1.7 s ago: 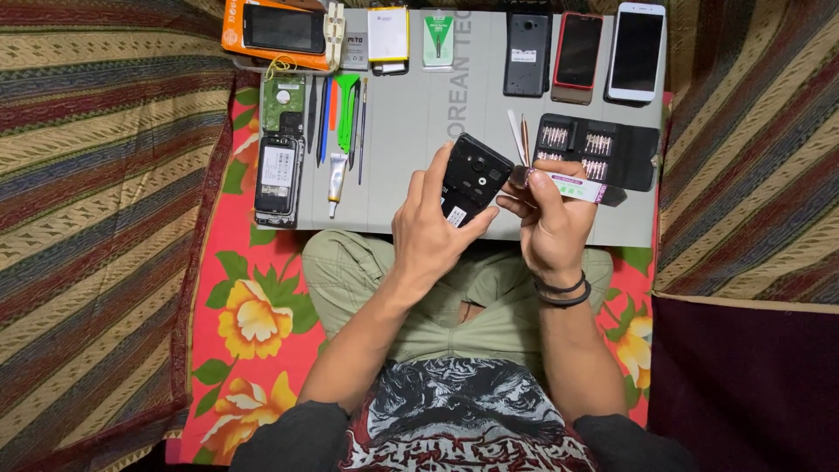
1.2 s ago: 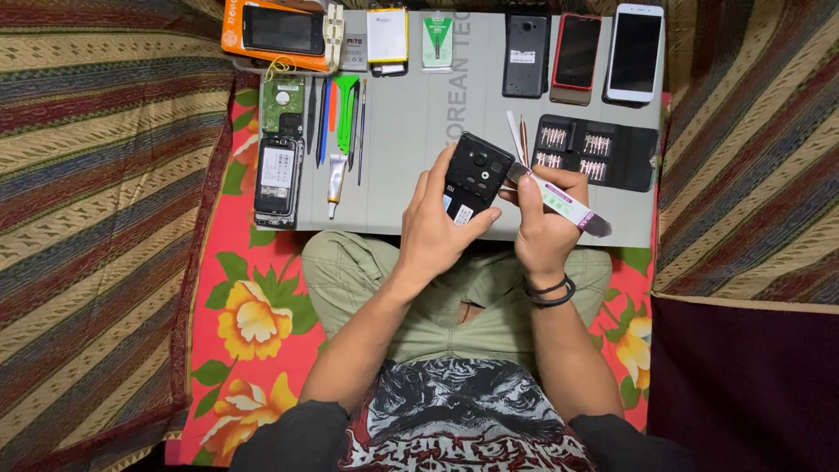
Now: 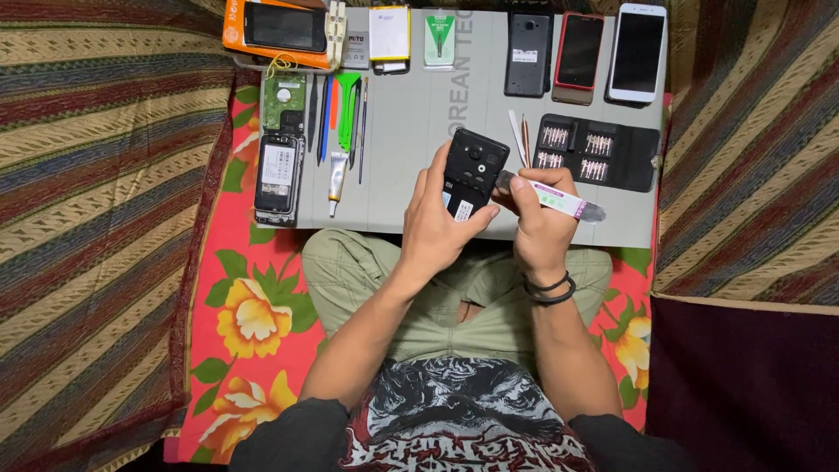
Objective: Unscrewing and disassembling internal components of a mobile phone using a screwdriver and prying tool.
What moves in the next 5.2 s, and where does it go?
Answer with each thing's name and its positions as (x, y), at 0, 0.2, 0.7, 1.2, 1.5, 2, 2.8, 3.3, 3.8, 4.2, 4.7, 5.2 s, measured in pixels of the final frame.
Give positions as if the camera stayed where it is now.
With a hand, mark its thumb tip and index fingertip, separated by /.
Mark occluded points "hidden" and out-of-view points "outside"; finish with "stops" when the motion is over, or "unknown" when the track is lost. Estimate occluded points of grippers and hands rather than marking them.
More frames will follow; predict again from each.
black smartphone body with green circuit board: (469, 182) (470, 182) (466, 191) (462, 190) (454, 189) (454, 190) (455, 186) (453, 184) (448, 180) (448, 179) (451, 181) (440, 176)
black plastic phone midframe: (469, 182) (470, 182) (466, 191) (462, 190) (454, 189) (454, 190) (455, 186) (453, 184) (448, 180) (448, 179) (451, 181) (440, 176)
flat metal pry tool with white and purple grip: (552, 197) (552, 195) (546, 196) (544, 202) (535, 203) (536, 201) (536, 201) (536, 205) (529, 211) (527, 209) (530, 204) (521, 221)
left hand: (498, 210)/(448, 140) (499, 210)/(447, 140) (465, 181)/(449, 153) (461, 178)/(446, 155) (455, 178)/(437, 153) (462, 185)/(436, 148) (466, 189)/(435, 143) (465, 189)/(435, 145) (462, 184)/(427, 143) (462, 184)/(427, 142) (466, 185)/(427, 137) (450, 175)/(417, 141)
right hand: (517, 178)/(523, 176) (519, 176)/(526, 173) (507, 177)/(515, 167) (502, 187)/(506, 183) (493, 191)/(496, 185) (493, 192)/(496, 184) (493, 191)/(499, 184) (496, 188)/(499, 183) (489, 197)/(492, 193) (485, 200)/(487, 194) (490, 198)/(491, 193) (474, 215)/(477, 207)

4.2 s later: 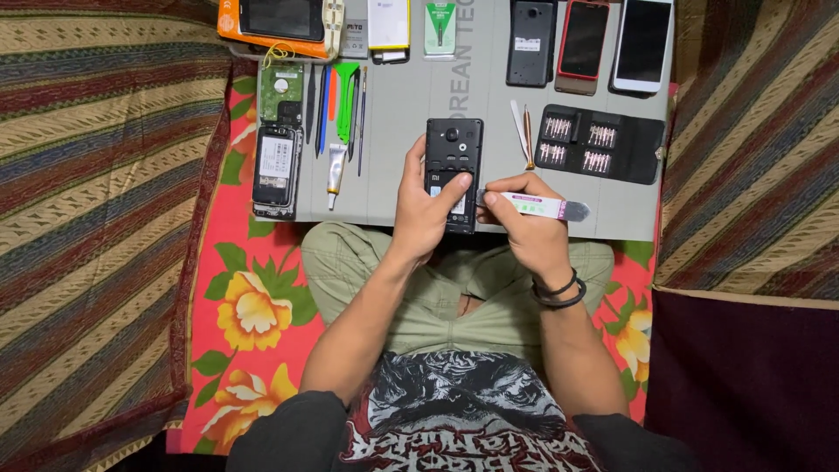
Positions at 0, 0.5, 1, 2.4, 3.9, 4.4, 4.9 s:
black smartphone body with green circuit board: (452, 174) (455, 176) (444, 170) (444, 174) (427, 163) (438, 165) (449, 170)
black plastic phone midframe: (452, 174) (455, 176) (444, 170) (444, 174) (427, 163) (438, 165) (449, 170)
left hand: (467, 179)/(432, 136) (471, 180)/(431, 131) (455, 170)/(421, 135) (452, 170)/(415, 136) (429, 157)/(418, 157) (440, 160)/(432, 159) (453, 167)/(445, 157)
right hand: (490, 196)/(492, 189) (495, 194)/(496, 189) (479, 210)/(482, 203) (480, 214)/(481, 208) (486, 192)/(491, 188) (481, 199)/(483, 194) (481, 205)/(484, 201)

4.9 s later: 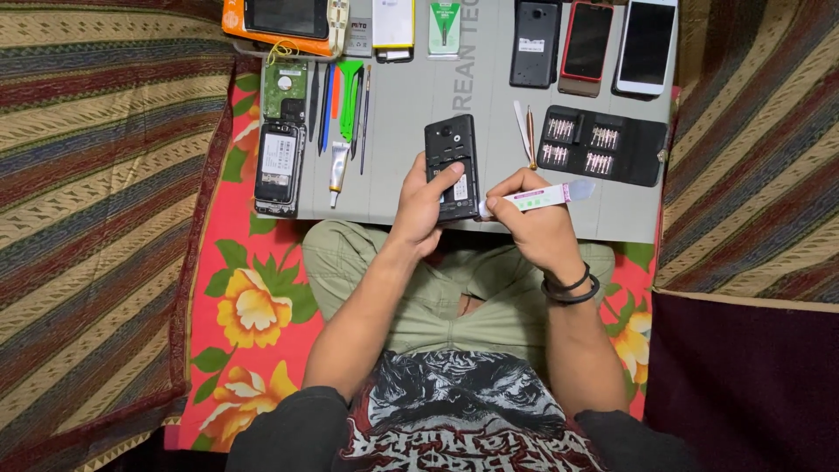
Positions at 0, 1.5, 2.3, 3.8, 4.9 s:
black smartphone body with green circuit board: (452, 168) (430, 159) (431, 169) (437, 160) (466, 155)
black plastic phone midframe: (452, 168) (430, 159) (431, 169) (437, 160) (466, 155)
left hand: (456, 165)/(448, 154) (442, 157)/(422, 152) (447, 168)/(423, 160) (450, 161)/(438, 159) (429, 167)/(465, 159)
right hand: (484, 204)/(487, 200) (497, 179)/(506, 177) (498, 174)/(505, 169) (491, 188)/(495, 184) (517, 168)/(536, 150)

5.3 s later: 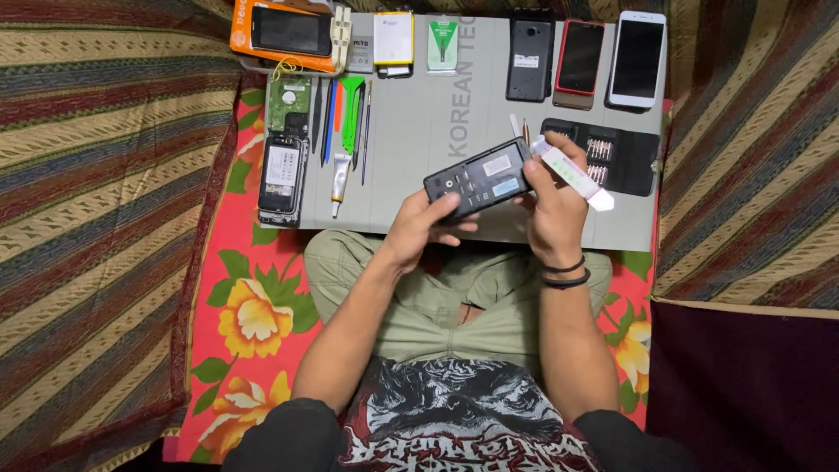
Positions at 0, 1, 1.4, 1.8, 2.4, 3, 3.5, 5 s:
black smartphone body with green circuit board: (480, 181) (472, 207) (461, 207) (460, 204) (463, 204) (467, 202) (461, 199) (458, 193)
black plastic phone midframe: (480, 181) (472, 207) (461, 207) (460, 204) (463, 204) (467, 202) (461, 199) (458, 193)
flat metal pry tool with white and purple grip: (570, 173) (540, 174) (544, 194) (532, 210) (542, 201) (544, 200) (534, 211) (538, 208)
left hand: (453, 196)/(462, 200) (461, 176)/(464, 160) (453, 176)/(454, 166) (443, 167)/(445, 159) (447, 170)/(446, 157) (453, 170)/(446, 154) (446, 168)/(439, 153) (459, 166)/(432, 147)
right hand: (532, 158)/(553, 136) (511, 162)/(507, 150) (523, 172)/(513, 163) (503, 191)/(505, 184) (513, 182)/(514, 177) (518, 182)/(518, 177) (506, 194)/(505, 190) (489, 193)/(496, 192)

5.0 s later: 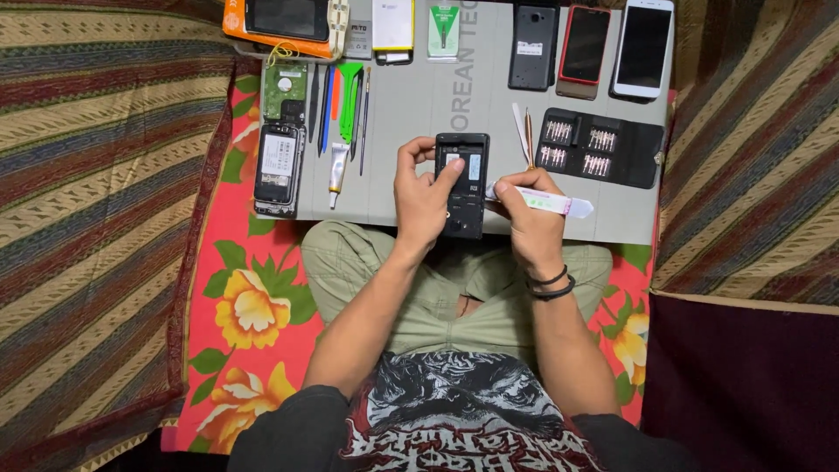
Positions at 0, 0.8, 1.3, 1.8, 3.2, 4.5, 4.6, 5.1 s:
black smartphone body with green circuit board: (460, 185) (451, 176) (448, 175) (447, 177) (465, 178) (479, 172) (488, 168) (500, 168)
black plastic phone midframe: (460, 185) (451, 176) (448, 175) (447, 177) (465, 178) (428, 178) (419, 169) (424, 138)
flat metal pry tool with white and purple grip: (541, 201) (523, 218) (527, 217) (525, 217) (518, 202) (533, 200) (540, 196) (549, 194)
left hand: (461, 157)/(434, 137) (442, 148)/(419, 132) (439, 148)/(418, 132) (440, 148)/(418, 131) (454, 154)/(439, 134) (432, 145)/(422, 129) (421, 140)/(411, 119) (409, 129)/(402, 131)
right hand: (491, 185)/(498, 184) (473, 215)/(480, 211) (479, 211)/(485, 207) (473, 216)/(478, 211) (499, 188)/(495, 175) (508, 179)/(514, 166) (518, 174)/(523, 162) (527, 173)/(533, 163)

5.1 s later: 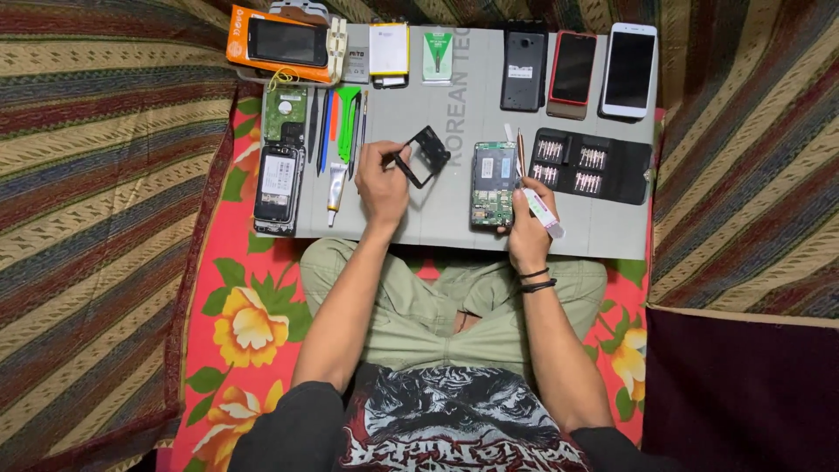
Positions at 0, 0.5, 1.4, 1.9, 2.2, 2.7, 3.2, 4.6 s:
black smartphone body with green circuit board: (494, 185) (495, 186) (483, 181) (464, 167) (460, 167) (461, 168) (464, 171) (453, 183)
black plastic phone midframe: (421, 156) (443, 163) (406, 161) (393, 163) stops
flat metal pry tool with white and purple grip: (541, 210) (541, 209) (523, 198) (498, 183) (490, 182) (504, 191) (525, 193) (531, 190)
left hand: (406, 147)/(399, 150) (417, 183)/(423, 181) (419, 194)/(404, 171) (465, 213)/(452, 178) (463, 205)/(456, 177) (460, 205)/(456, 182) (453, 177)/(480, 174) (468, 181)/(436, 154)
right hand: (520, 190)/(526, 180) (521, 190)/(526, 180) (505, 183)/(510, 173) (483, 171)/(487, 157) (481, 173)/(483, 156) (489, 174)/(492, 163) (510, 172)/(515, 164) (515, 171)/(521, 162)

